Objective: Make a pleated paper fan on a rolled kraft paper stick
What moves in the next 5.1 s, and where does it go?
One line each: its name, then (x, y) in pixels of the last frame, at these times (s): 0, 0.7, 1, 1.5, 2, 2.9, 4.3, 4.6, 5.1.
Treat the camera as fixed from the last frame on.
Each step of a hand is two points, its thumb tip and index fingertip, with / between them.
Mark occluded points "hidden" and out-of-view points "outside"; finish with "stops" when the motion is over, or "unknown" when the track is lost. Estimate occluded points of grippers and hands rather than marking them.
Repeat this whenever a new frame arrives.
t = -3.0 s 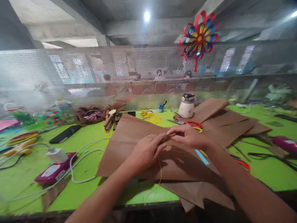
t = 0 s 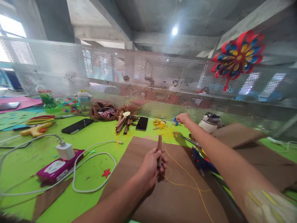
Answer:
pleated kraft paper strip: (160, 151) (160, 153) (164, 155) (166, 156) (167, 158) (168, 166) (170, 169) (171, 166) (171, 167)
long yellow string: (188, 185) (191, 188) (194, 187) (194, 188) (192, 188) (197, 189) (181, 158) (181, 163) (197, 195)
yellow string: hidden (173, 97) (168, 141) (168, 153) (169, 143) (175, 157) (173, 169) (174, 171) (179, 162)
left hand: (161, 151)/(164, 151) (163, 153)/(165, 153) (166, 155)/(168, 155) (168, 157)/(173, 156) (167, 158)/(173, 159) (170, 162)/(176, 163) (172, 166)/(176, 166) (171, 166)/(176, 166) (173, 168)/(178, 170)
right hand: (173, 113)/(173, 113) (175, 96)/(178, 96) (167, 140)/(167, 143) (170, 153)/(168, 157) (171, 138)/(169, 140) (174, 149)/(171, 151) (176, 175)/(173, 181) (180, 181)/(178, 189) (183, 167)/(179, 171)

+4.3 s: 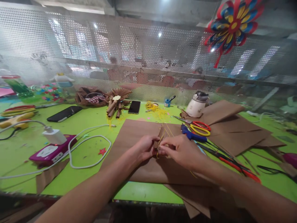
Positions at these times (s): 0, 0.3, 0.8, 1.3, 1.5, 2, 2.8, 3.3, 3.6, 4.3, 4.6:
pleated kraft paper strip: (158, 142) (159, 140) (160, 141) (162, 143) (162, 141) (161, 134) (156, 129) (159, 130) (161, 131) (163, 133) (164, 131)
long yellow string: (169, 133) (169, 137) (180, 158) (170, 155) (181, 156) (179, 149) (161, 150) (177, 153) (180, 153) stops
yellow string: (161, 141) (161, 143) (165, 135) (169, 137) (178, 130) (168, 129) (168, 129) (169, 130) (168, 123) (166, 123) (166, 124)
left hand: (161, 141)/(164, 140) (160, 141)/(165, 140) (161, 142)/(166, 143) (163, 143)/(167, 144) (163, 142)/(167, 142) (163, 136)/(167, 134) (159, 129)/(162, 125) (161, 132)/(163, 129) (163, 134)/(166, 131) (164, 136)/(168, 134) (165, 134)/(169, 132)
right hand: (163, 145)/(160, 151) (166, 150)/(164, 156) (169, 138)/(165, 142) (175, 145)/(170, 148) (184, 116)/(186, 118) (166, 123)/(168, 123) (162, 131)/(162, 131) (174, 121)/(174, 122) (172, 111)/(174, 113) (167, 108)/(167, 109) (163, 111)/(165, 112)

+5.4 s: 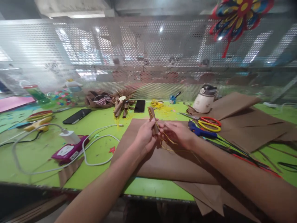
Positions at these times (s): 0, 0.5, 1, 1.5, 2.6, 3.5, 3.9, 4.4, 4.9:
pleated kraft paper strip: (154, 121) (151, 123) (153, 123) (153, 126) (160, 127) (166, 128) (168, 126) (175, 129) (170, 126)
long yellow string: (175, 150) (162, 141) (169, 152) (163, 139) (175, 162) (177, 162) (179, 161) (182, 161) (180, 157)
yellow string: (166, 136) (162, 136) (163, 137) (159, 133) (173, 135) (176, 140) (177, 140) (180, 140) (178, 139)
left hand: (155, 120)/(158, 120) (153, 121)/(155, 121) (155, 121)/(157, 122) (155, 122)/(157, 123) (162, 128)/(165, 128) (168, 126)/(171, 130) (170, 126)/(174, 129) (176, 130)/(179, 135) (172, 126)/(176, 128)
right hand: (164, 124)/(161, 129) (167, 140)/(168, 147) (164, 135)/(161, 137) (163, 136)/(161, 140) (173, 119)/(169, 113) (173, 122)/(173, 125) (182, 119)/(177, 115) (183, 120)/(182, 122) (183, 118)/(181, 120)

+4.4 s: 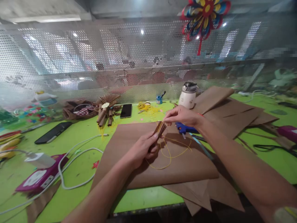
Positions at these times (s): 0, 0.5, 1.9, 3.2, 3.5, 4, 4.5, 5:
pleated kraft paper strip: (159, 133) (153, 130) (142, 128) (150, 131) (150, 130) (150, 129) (143, 129) (145, 128)
long yellow string: (167, 165) (165, 162) (147, 158) (161, 158) (161, 157) (161, 157) (160, 158) (162, 156)
yellow string: (165, 144) (163, 143) (145, 138) (158, 146) (158, 145) (159, 144) (160, 146) (163, 142)
left hand: (159, 134)/(163, 138) (154, 131)/(160, 132) (145, 127)/(147, 129) (153, 133)/(154, 135) (150, 131)/(152, 133) (153, 134)/(153, 134) (147, 132)/(147, 132) (148, 132)/(150, 129)
right hand: (166, 122)/(165, 124) (165, 120)/(165, 121) (154, 149)/(153, 152) (152, 117)/(154, 119) (152, 116)/(155, 118) (152, 117)/(154, 119) (159, 108)/(159, 111) (184, 119)/(186, 121)

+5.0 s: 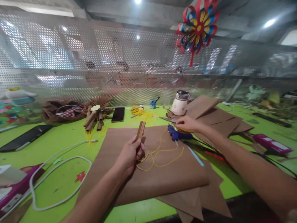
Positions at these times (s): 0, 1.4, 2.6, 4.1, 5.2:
pleated kraft paper strip: (139, 135) (144, 135) stops
blue hot glue gun: (179, 134) (170, 134) (172, 130) (170, 135) (172, 131)
left hand: (142, 139)/(145, 136) (148, 140)/(148, 143) stops
right hand: (177, 126)/(179, 127) (170, 138)/(169, 148) (173, 134)/(173, 144) (171, 140)/(175, 150) (174, 136)/(177, 147)

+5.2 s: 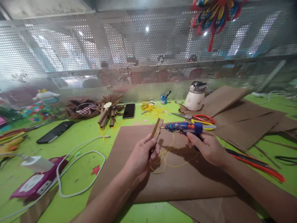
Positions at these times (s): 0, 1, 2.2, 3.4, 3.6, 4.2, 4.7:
yellow string: (168, 149) (167, 151) (172, 143) (168, 150) (167, 150) (169, 147) (170, 146)
blue hot glue gun: (187, 128) (184, 133) (198, 118) (190, 132) (186, 131) (191, 124) (196, 123)
left hand: (159, 139)/(159, 143) (158, 138)/(159, 142) (161, 137)/(165, 137) (158, 136)/(161, 138) (156, 137)/(161, 135) (158, 138)/(161, 138) (159, 139)/(164, 140)
right hand: (188, 135)/(192, 147) (186, 140)/(187, 151) (199, 124)/(193, 128) (191, 140)/(186, 147) (188, 137)/(182, 144) (193, 129)/(189, 135) (194, 130)/(191, 139)

